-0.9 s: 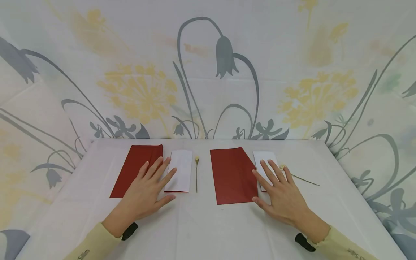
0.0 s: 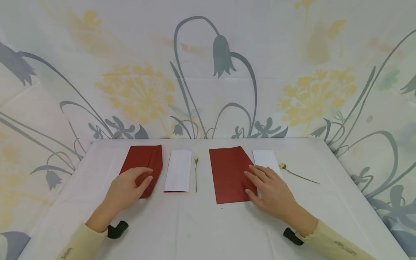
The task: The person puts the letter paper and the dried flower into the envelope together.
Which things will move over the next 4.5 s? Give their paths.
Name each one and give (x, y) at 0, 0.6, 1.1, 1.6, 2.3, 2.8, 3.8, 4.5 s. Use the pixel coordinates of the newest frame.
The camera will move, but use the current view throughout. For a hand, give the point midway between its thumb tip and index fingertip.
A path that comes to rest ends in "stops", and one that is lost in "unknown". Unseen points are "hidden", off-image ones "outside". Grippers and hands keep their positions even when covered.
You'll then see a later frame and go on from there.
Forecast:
left hand: (154, 174) (143, 176) (147, 182) (148, 181) (147, 181) (147, 182) (146, 176) (147, 177)
right hand: (247, 180) (226, 186) (196, 190) (170, 191) (153, 194) stops

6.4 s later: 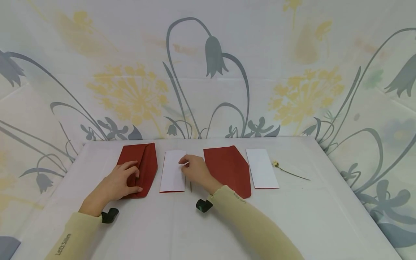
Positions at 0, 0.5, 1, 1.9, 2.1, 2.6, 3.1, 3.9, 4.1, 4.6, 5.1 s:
folded white letter paper: (173, 171) (173, 171) (173, 171) (173, 172) (173, 171) (172, 171) (172, 170) (180, 166) (178, 165) (165, 160) (156, 165)
right hand: (184, 165) (186, 166) (181, 166) (182, 166) (182, 165) (182, 166) (182, 165) (188, 158) (187, 157) (177, 154) (169, 157)

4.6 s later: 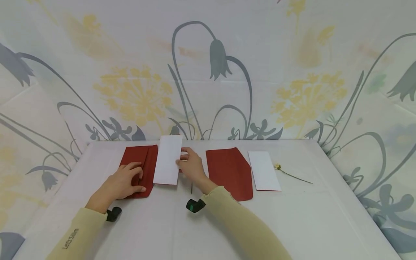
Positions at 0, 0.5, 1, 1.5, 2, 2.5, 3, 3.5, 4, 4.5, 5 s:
folded white letter paper: (168, 160) (159, 165) (155, 166) (153, 167) (152, 171) (153, 171) (151, 171) (152, 171) (151, 172) (150, 168) (151, 166)
right hand: (180, 154) (171, 158) (165, 162) (164, 164) (159, 166) (160, 166) (156, 167) (161, 165) (158, 167) (153, 166) (153, 166)

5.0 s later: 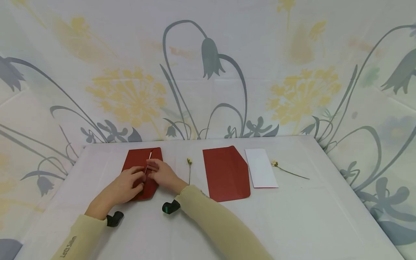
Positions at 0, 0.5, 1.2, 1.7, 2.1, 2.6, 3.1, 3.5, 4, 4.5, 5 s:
dried yellow flower: (190, 173) (190, 173) (190, 173) (190, 173) (190, 173) (184, 175) (182, 174) (178, 173) (179, 172) (179, 170) (176, 165)
right hand: (150, 167) (152, 165) (157, 164) (173, 167) (191, 167) (190, 173) (187, 173) (188, 172) (188, 171) (188, 171) (184, 167)

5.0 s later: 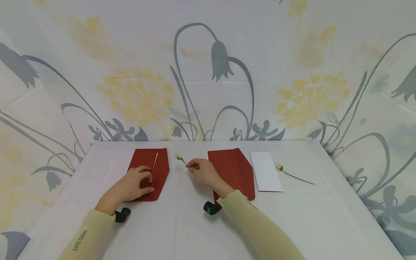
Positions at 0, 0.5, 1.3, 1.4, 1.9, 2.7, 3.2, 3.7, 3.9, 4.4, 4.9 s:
dried yellow flower: (187, 165) (182, 168) (167, 162) (166, 162) (160, 161) (163, 163) (158, 166) (158, 168) (157, 170) (154, 173) (153, 174)
right hand: (190, 168) (181, 167) (165, 162) (164, 162) (159, 161) (162, 161) (162, 160) (159, 163) (157, 165) (154, 167) (152, 167)

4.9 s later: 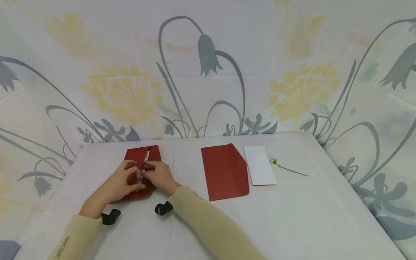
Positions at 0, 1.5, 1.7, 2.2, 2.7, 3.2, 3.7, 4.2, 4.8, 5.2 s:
left hand: (144, 182) (147, 186) (148, 186) (147, 187) (147, 187) (147, 187) (147, 187) (148, 185) (164, 177) (195, 186)
right hand: (145, 167) (150, 170) (151, 169) (155, 171) (173, 166) (211, 165) (241, 174) (245, 181) (239, 190) (237, 190)

